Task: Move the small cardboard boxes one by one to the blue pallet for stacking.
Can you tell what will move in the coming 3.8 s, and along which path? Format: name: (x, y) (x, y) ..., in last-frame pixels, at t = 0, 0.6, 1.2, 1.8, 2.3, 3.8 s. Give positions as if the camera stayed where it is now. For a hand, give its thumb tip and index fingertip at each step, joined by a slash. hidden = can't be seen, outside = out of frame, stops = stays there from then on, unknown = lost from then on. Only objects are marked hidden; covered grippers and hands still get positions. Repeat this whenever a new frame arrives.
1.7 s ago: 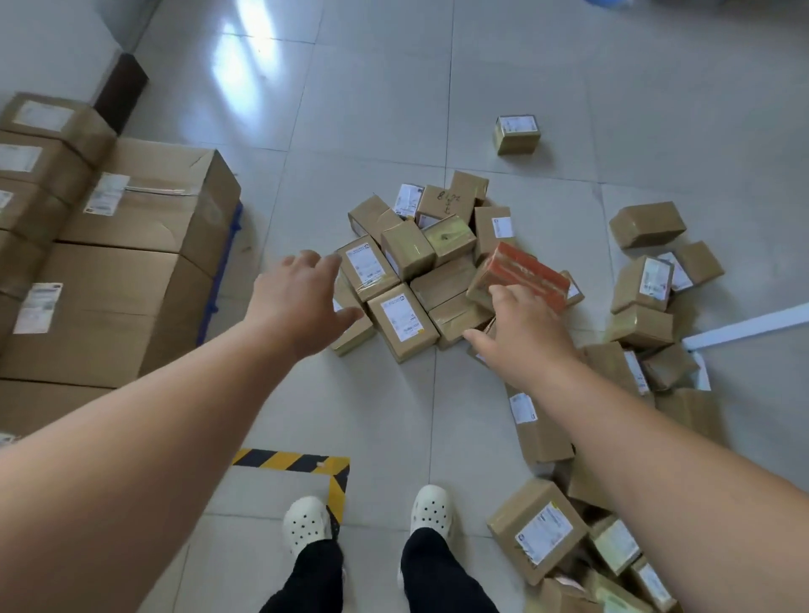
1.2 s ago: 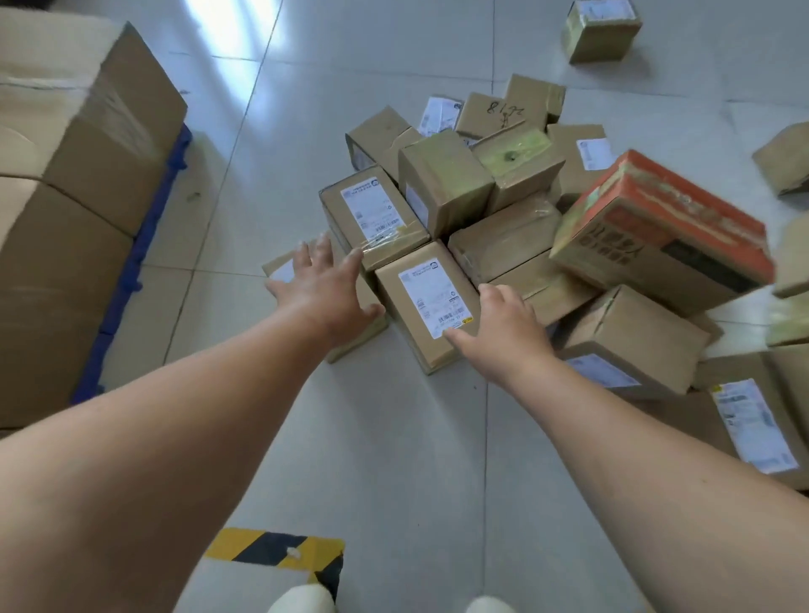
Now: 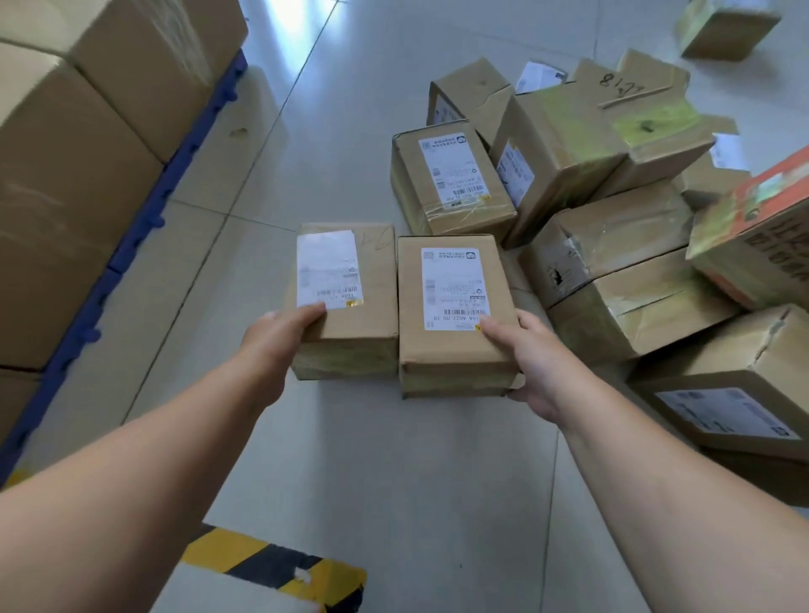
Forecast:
small cardboard box with white label: (345, 298) hidden hidden hidden outside outside
small cardboard box with white label: (456, 312) hidden hidden hidden outside outside

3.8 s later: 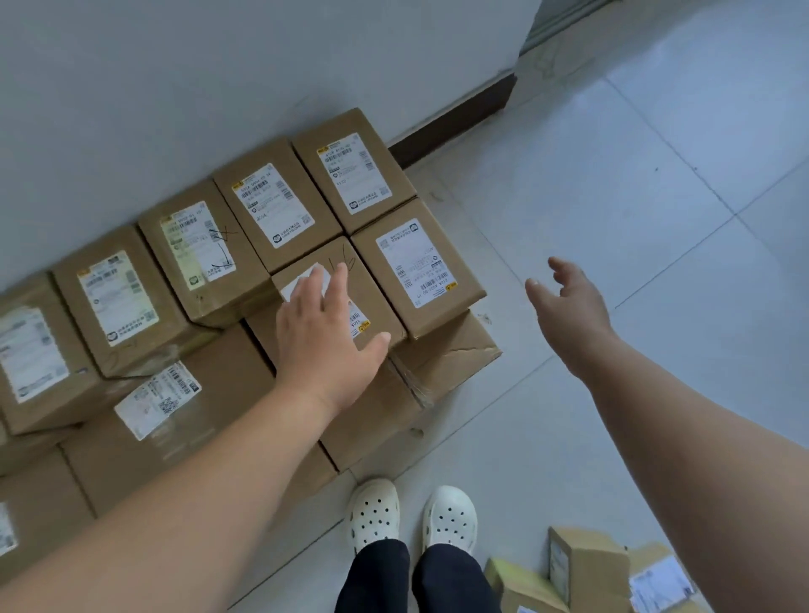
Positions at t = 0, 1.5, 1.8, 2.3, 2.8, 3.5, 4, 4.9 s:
small taped cardboard box with label: (525, 591) (525, 591) (525, 591) outside outside outside outside (109, 469)
small cardboard box with label marked 1-2: (588, 570) (588, 570) (588, 570) outside outside outside (394, 579) (262, 393)
left hand: (386, 323)/(333, 256) outside outside outside outside unknown
right hand: (532, 276)/(550, 253) outside outside outside outside unknown

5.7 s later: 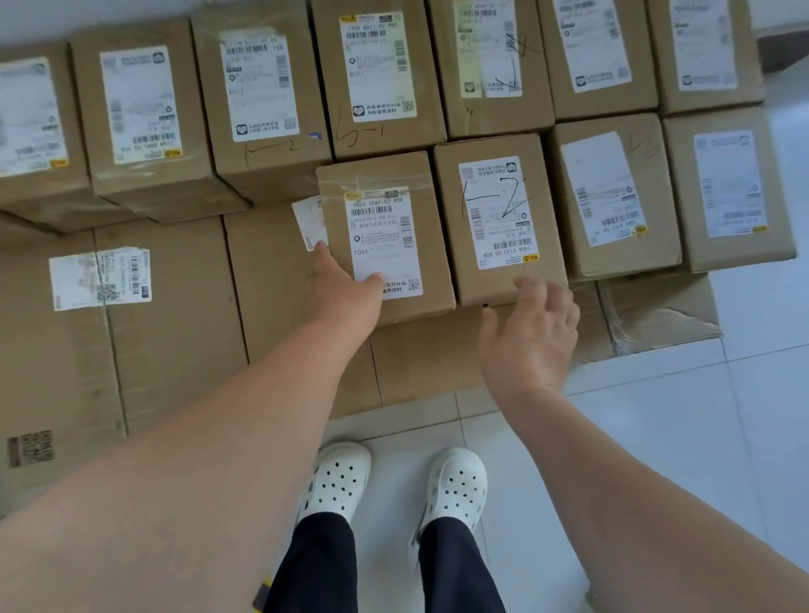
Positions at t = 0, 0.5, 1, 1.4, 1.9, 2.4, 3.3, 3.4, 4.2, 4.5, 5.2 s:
small cardboard box with hole in its end: outside outside outside outside outside outside outside outside outside outside (509, 535)
left hand: (374, 272)/(316, 240) (375, 278)/(321, 223) (465, 286)/(486, 41) unknown
right hand: (493, 304)/(519, 277) (485, 301)/(499, 244) (770, 390)/outside unknown

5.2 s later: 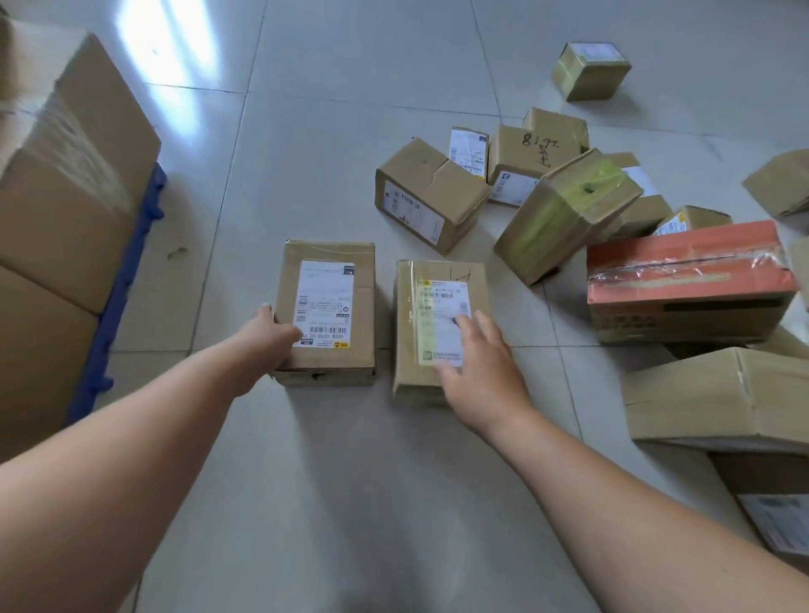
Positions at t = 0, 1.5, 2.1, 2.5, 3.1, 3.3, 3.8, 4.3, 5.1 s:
small cardboard box with hole in its end: (326, 311) outside hidden hidden hidden hidden hidden hidden hidden
small cardboard box with black mark on label: (441, 329) (248, 91) hidden hidden hidden outside hidden hidden hidden
left hand: (291, 334)/(280, 319) outside unknown
right hand: (434, 356)/(457, 307) (319, 67)/(319, 103) unknown

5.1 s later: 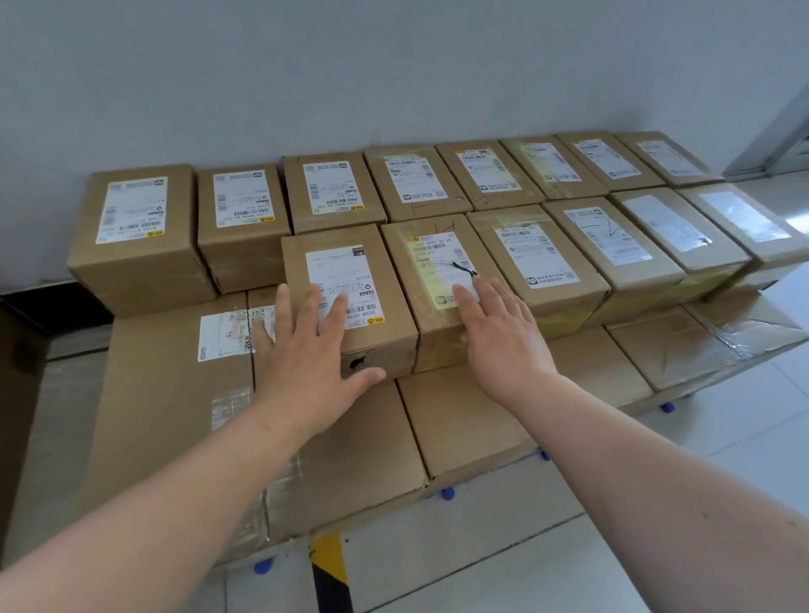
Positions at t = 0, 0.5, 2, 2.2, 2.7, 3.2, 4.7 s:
left hand: (383, 357)/(338, 281) (567, 396)/(558, 296) outside outside outside outside outside
right hand: (473, 327)/(461, 271) (624, 403)/(644, 347) outside outside outside outside outside

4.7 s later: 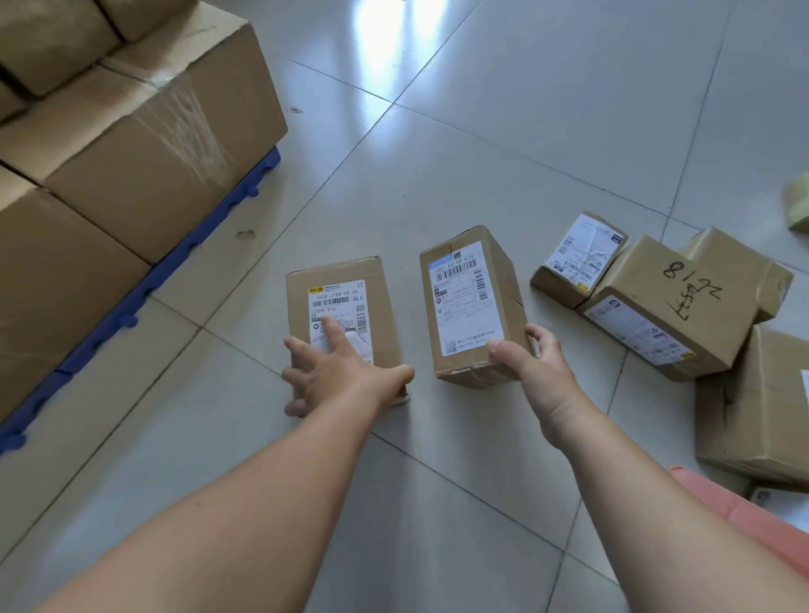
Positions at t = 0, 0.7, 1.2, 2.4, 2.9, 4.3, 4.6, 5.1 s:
small cardboard box with yellow-green tape: (344, 329) outside hidden hidden hidden hidden hidden hidden
small narrow cardboard box with label: (474, 306) (136, 110) hidden hidden outside outside hidden hidden
left hand: (409, 369)/(323, 313) (45, 190)/outside unknown
right hand: (489, 341)/(517, 321) (212, 149)/(277, 164) unknown

